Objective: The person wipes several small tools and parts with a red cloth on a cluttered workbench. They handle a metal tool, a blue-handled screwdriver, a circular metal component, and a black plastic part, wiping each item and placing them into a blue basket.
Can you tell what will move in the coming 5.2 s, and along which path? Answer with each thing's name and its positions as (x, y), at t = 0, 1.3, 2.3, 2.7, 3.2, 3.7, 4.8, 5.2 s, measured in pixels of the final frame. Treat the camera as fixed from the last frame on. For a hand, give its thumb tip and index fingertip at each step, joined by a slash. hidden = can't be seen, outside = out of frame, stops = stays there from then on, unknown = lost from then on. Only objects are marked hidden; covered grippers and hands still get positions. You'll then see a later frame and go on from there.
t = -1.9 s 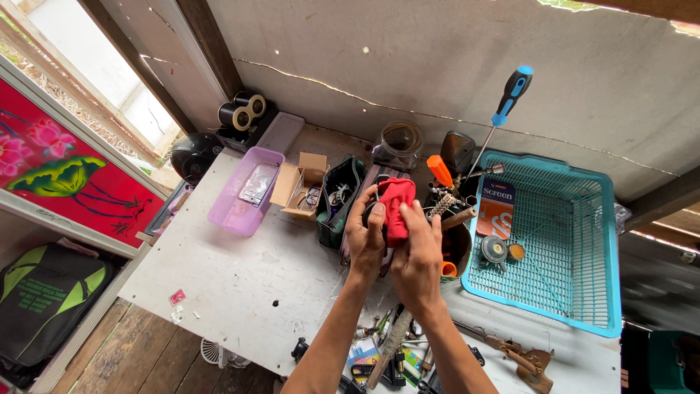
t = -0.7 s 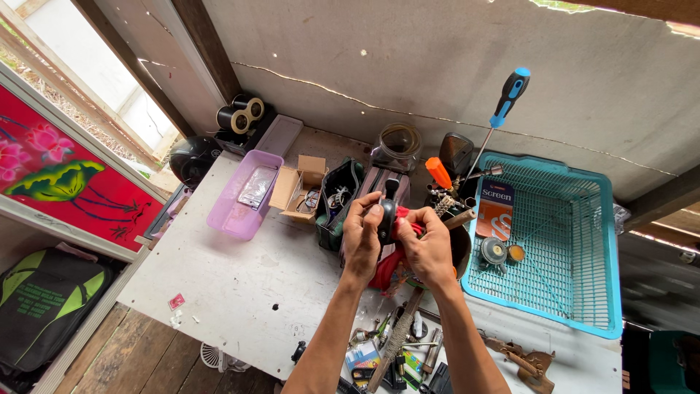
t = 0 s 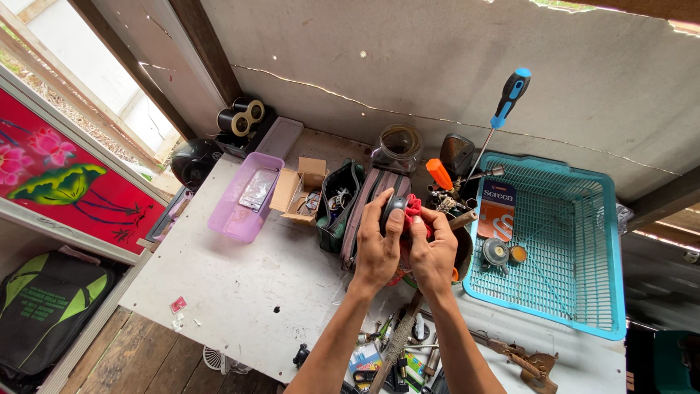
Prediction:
red patterned cloth: (413, 213) (386, 239) (380, 209) (376, 201) (382, 217) (369, 229) (360, 218) (357, 232)
round black part with metal clamp: (395, 212) (374, 211) (368, 235) (365, 236) (362, 229) (352, 237) (340, 249) (347, 248)
left hand: (396, 212)/(388, 189) (355, 203)/(377, 204) (359, 201)/(370, 207) (346, 210)/(363, 211) (369, 232)/(371, 219) (352, 245)/(353, 226) (340, 248)/(337, 221) (347, 250)/(352, 233)
right hand: (418, 217)/(413, 211) (390, 238)/(395, 224) (382, 199)/(378, 188) (380, 193)/(374, 191) (376, 212)/(378, 201) (369, 209)/(375, 193) (366, 204)/(363, 213) (351, 219)/(357, 214)

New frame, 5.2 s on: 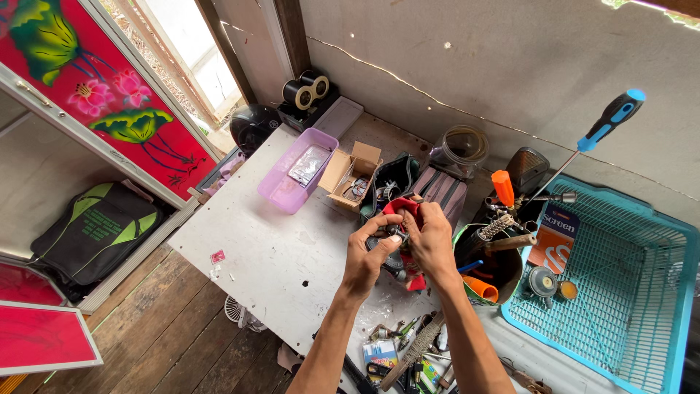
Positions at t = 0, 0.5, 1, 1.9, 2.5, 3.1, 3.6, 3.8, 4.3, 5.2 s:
red patterned cloth: (407, 224) (419, 203) (425, 210) (423, 214) (430, 238) (428, 241) (426, 258) (429, 241) (412, 269) (412, 264)
round black part with metal clamp: (396, 239) (402, 242) (401, 242) (397, 237) (400, 240) (402, 234) (409, 239) (411, 228) (404, 230) (400, 228)
left hand: (397, 240)/(403, 225) (407, 246)/(410, 223) (414, 257)/(395, 206) (409, 248)/(391, 202) (391, 235)/(401, 206) (386, 223)/(405, 203) (402, 230)/(416, 215) (403, 226)/(414, 218) (380, 214)/(403, 209) (377, 213)/(402, 205)
right hand: (404, 211)/(410, 207) (423, 200)/(425, 199) (412, 210)/(419, 202) (425, 207)/(423, 192) (456, 201)/(428, 187) (434, 210)/(432, 194) (444, 205)/(443, 196) (436, 208)/(435, 193) (413, 236)/(420, 208) (430, 238)/(420, 231)

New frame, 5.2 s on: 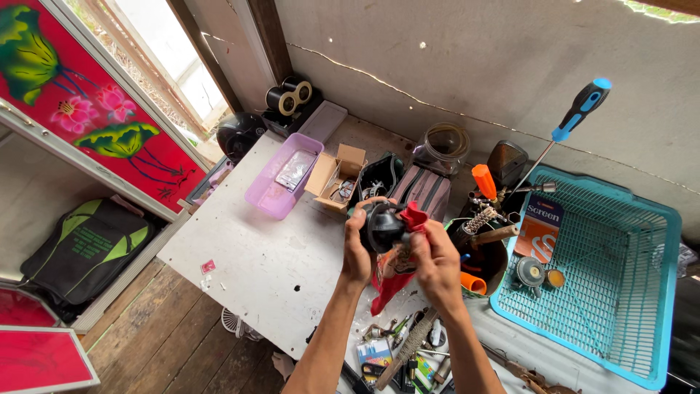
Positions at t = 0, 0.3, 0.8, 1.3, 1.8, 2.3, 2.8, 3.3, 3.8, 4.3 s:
red patterned cloth: (397, 260) (400, 264) (402, 261) (411, 254) (443, 277) (475, 310) (540, 325) (533, 321) (541, 307) (577, 292)
round black part with metal clamp: (383, 225) (391, 223) (390, 220) (398, 220) (416, 220) (502, 237) (592, 266) (560, 246) (561, 240) (572, 236)
left hand: (359, 212)/(384, 202) (364, 211)/(387, 198) (357, 214)/(378, 196) (368, 211)/(387, 195) (400, 222)/(415, 195) (475, 234)/(485, 209) (582, 268)/(575, 245) (561, 257)/(544, 232) (546, 252)/(543, 229) (553, 269)/(567, 245)
right hand: (413, 233)/(404, 227) (409, 231)/(418, 209) (421, 238)/(418, 224) (423, 222)/(433, 211) (442, 225)/(440, 214) (505, 247)/(496, 245) (604, 269)/(587, 268) (570, 252)/(573, 247) (608, 263)/(602, 267) (636, 282)/(611, 285)

